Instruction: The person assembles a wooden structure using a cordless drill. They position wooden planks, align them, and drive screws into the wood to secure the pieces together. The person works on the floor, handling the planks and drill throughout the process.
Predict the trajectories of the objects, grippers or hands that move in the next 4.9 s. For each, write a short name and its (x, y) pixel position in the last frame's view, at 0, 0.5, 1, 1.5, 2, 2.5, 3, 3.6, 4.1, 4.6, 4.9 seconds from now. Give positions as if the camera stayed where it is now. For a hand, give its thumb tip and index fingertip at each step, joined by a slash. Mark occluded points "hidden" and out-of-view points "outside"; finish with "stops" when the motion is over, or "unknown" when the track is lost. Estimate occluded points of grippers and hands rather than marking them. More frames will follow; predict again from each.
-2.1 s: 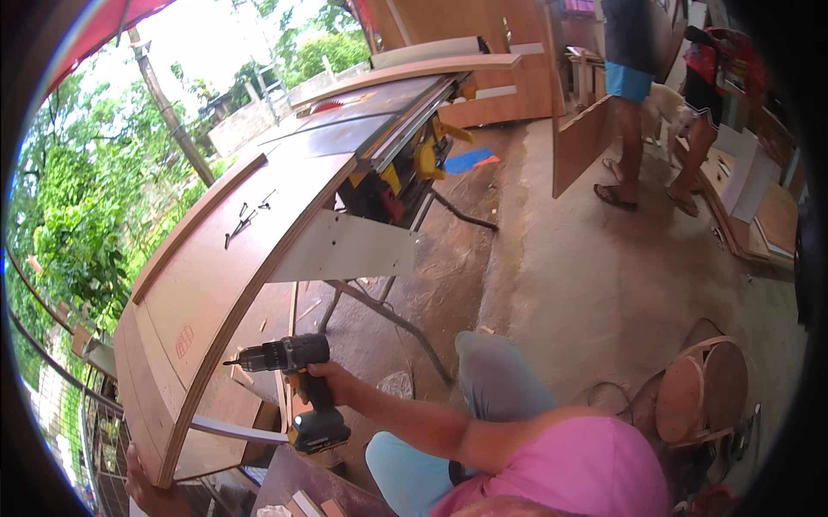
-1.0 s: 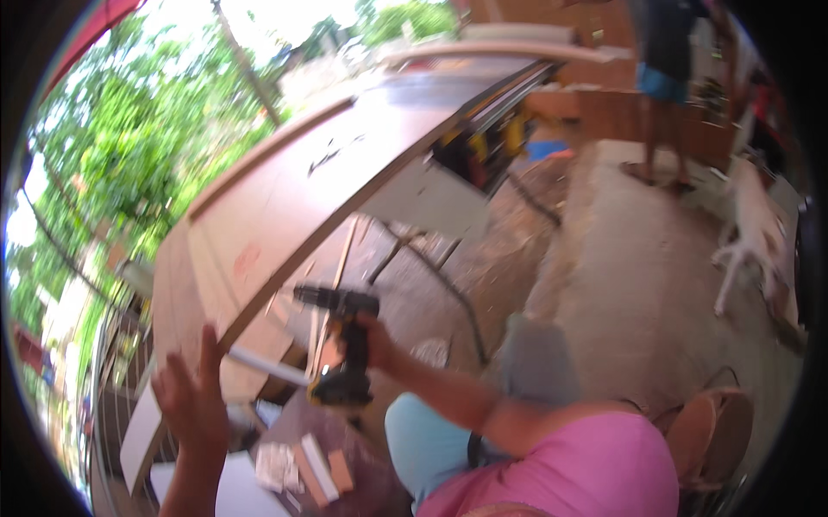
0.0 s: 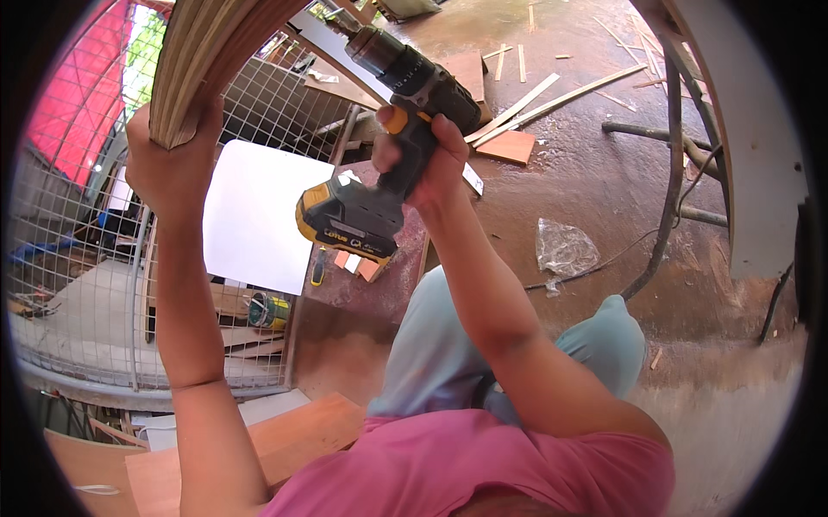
black and yellow cordless drill: (408, 136) (391, 148) (381, 148) (380, 148) (374, 145) (373, 142) (365, 139) (354, 139) (326, 173) (313, 175) (312, 174)
left hand: (223, 99)/(163, 105) (218, 96)/(166, 101) (221, 94)/(166, 98) (220, 95)/(164, 98) (221, 93)/(166, 98) (220, 92)/(166, 101) (222, 97)/(162, 91) (226, 92)/(170, 103) (214, 123)/(160, 113) (217, 103)/(179, 110) (219, 104)/(181, 112)
right hand: (450, 115)/(397, 94) (432, 131)/(379, 110) (421, 130)/(374, 108) (421, 131)/(374, 110) (415, 127)/(368, 107) (413, 124)/(365, 104) (402, 120)/(353, 105) (397, 127)/(348, 104) (343, 163)/(309, 152) (339, 163)/(299, 149) (337, 163)/(298, 149)

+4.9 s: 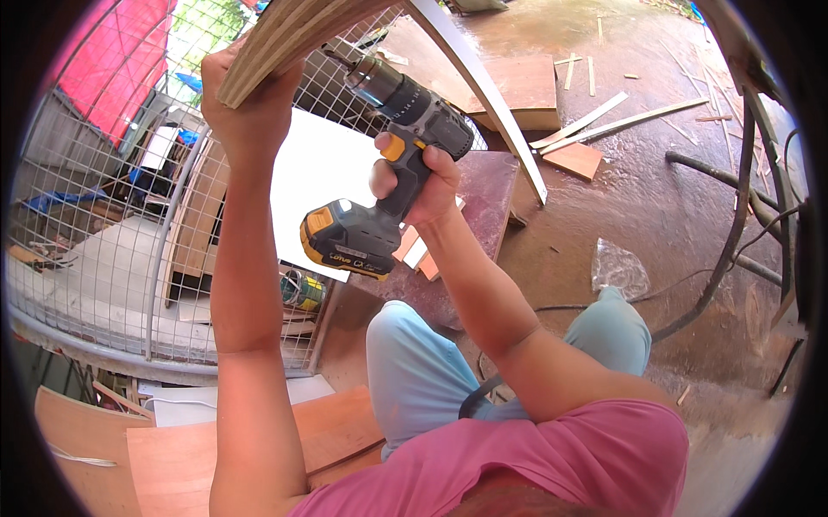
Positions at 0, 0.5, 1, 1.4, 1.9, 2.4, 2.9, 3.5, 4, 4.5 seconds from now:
black and yellow cordless drill: (406, 158) (408, 154) (405, 149) (403, 149) (384, 152) (393, 135) (393, 133) (386, 143) (484, 208) (593, 350)
left hand: (306, 53)/(254, 56) (299, 60)/(264, 53) (297, 56)/(264, 49) (296, 56)/(259, 42) (300, 57)/(266, 47) (298, 64)/(261, 42) (300, 48)/(256, 29) (304, 62)/(262, 39) (325, 42)/(302, 45) (320, 83)/(314, 55)
right hand: (438, 150)/(393, 126) (445, 143)/(394, 124) (437, 140)/(395, 122) (436, 134)/(393, 116) (421, 138)/(376, 122) (418, 140)/(381, 104) (417, 141)/(379, 111) (418, 145)/(377, 115) (526, 144)/(493, 140) (618, 258)/(602, 272)

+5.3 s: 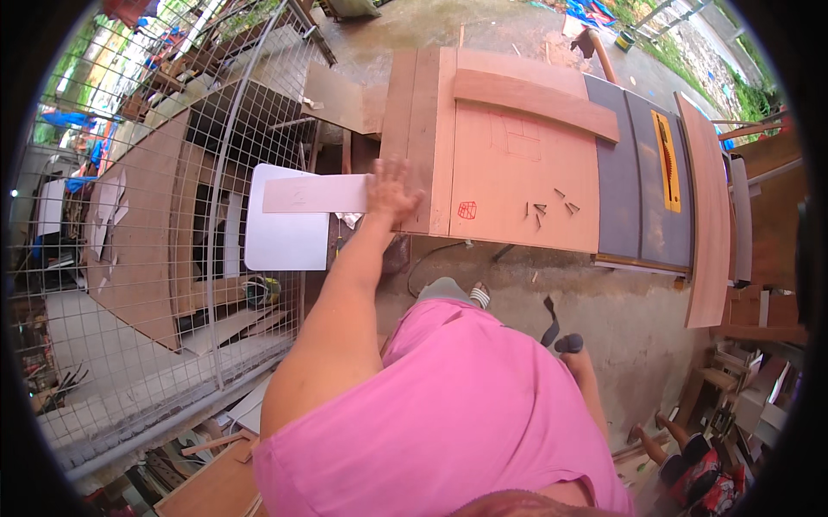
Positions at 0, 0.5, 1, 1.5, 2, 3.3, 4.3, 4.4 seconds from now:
black and yellow cordless drill: (567, 343) (548, 369) (529, 395) (522, 398) (540, 403) hidden (640, 410) (639, 410)
narrow reddish wooden plank: (538, 101) (538, 101) (538, 101) (538, 101) (545, 99) (624, 184) (591, 174) (591, 174)
left hand: (420, 191)/(404, 160) (377, 206)/(366, 180) (319, 197)/(291, 182) (321, 173)/(293, 165) (542, 119)/(555, 82) (636, 211)/(653, 196) (618, 223)/(597, 191) (620, 226)/(599, 192)
right hand: (562, 356)/(566, 345) (542, 392)/(555, 385) (518, 400)/(531, 395) (511, 399)/(522, 396) (529, 406)/(542, 401) (642, 421)/(652, 413) (626, 421)/(646, 410) (625, 423)/(643, 412)

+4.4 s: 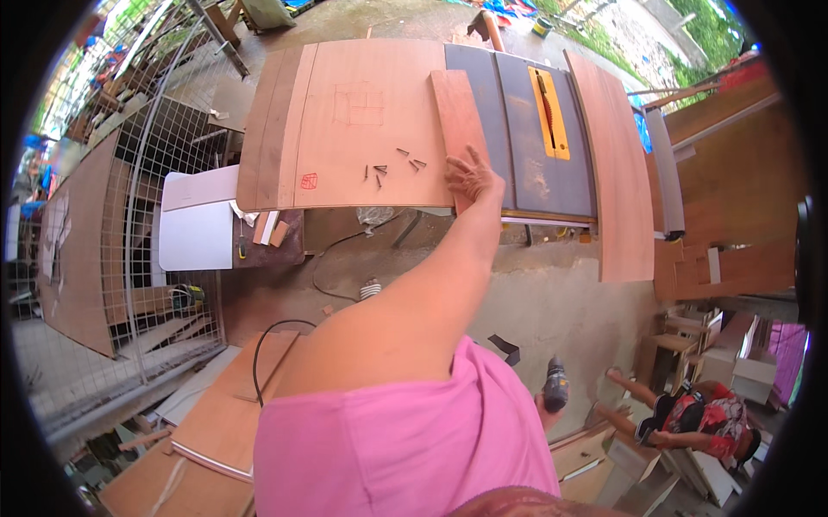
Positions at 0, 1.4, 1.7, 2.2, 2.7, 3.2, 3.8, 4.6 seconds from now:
black and yellow cordless drill: (555, 385) (536, 239) (534, 220) (466, 148) (354, 112) (357, 108) (365, 119) (406, 130)
narrow reddish wooden plank: (461, 136) (341, 146) stops
left hand: (497, 183)/(467, 151) (373, 174)/(375, 177) (378, 173)/(378, 172) (366, 140)/(364, 130) (316, 180)/(306, 159) (319, 171)/(310, 153) (341, 95)/(363, 85) (384, 79)/(406, 74)
right hand: (539, 400)/(562, 387) (544, 262)/(555, 215) (542, 242)/(557, 199) (484, 164)/(472, 133) (353, 121)/(355, 104) (349, 116)/(357, 106) (377, 111)/(377, 108) (406, 147)/(411, 133)

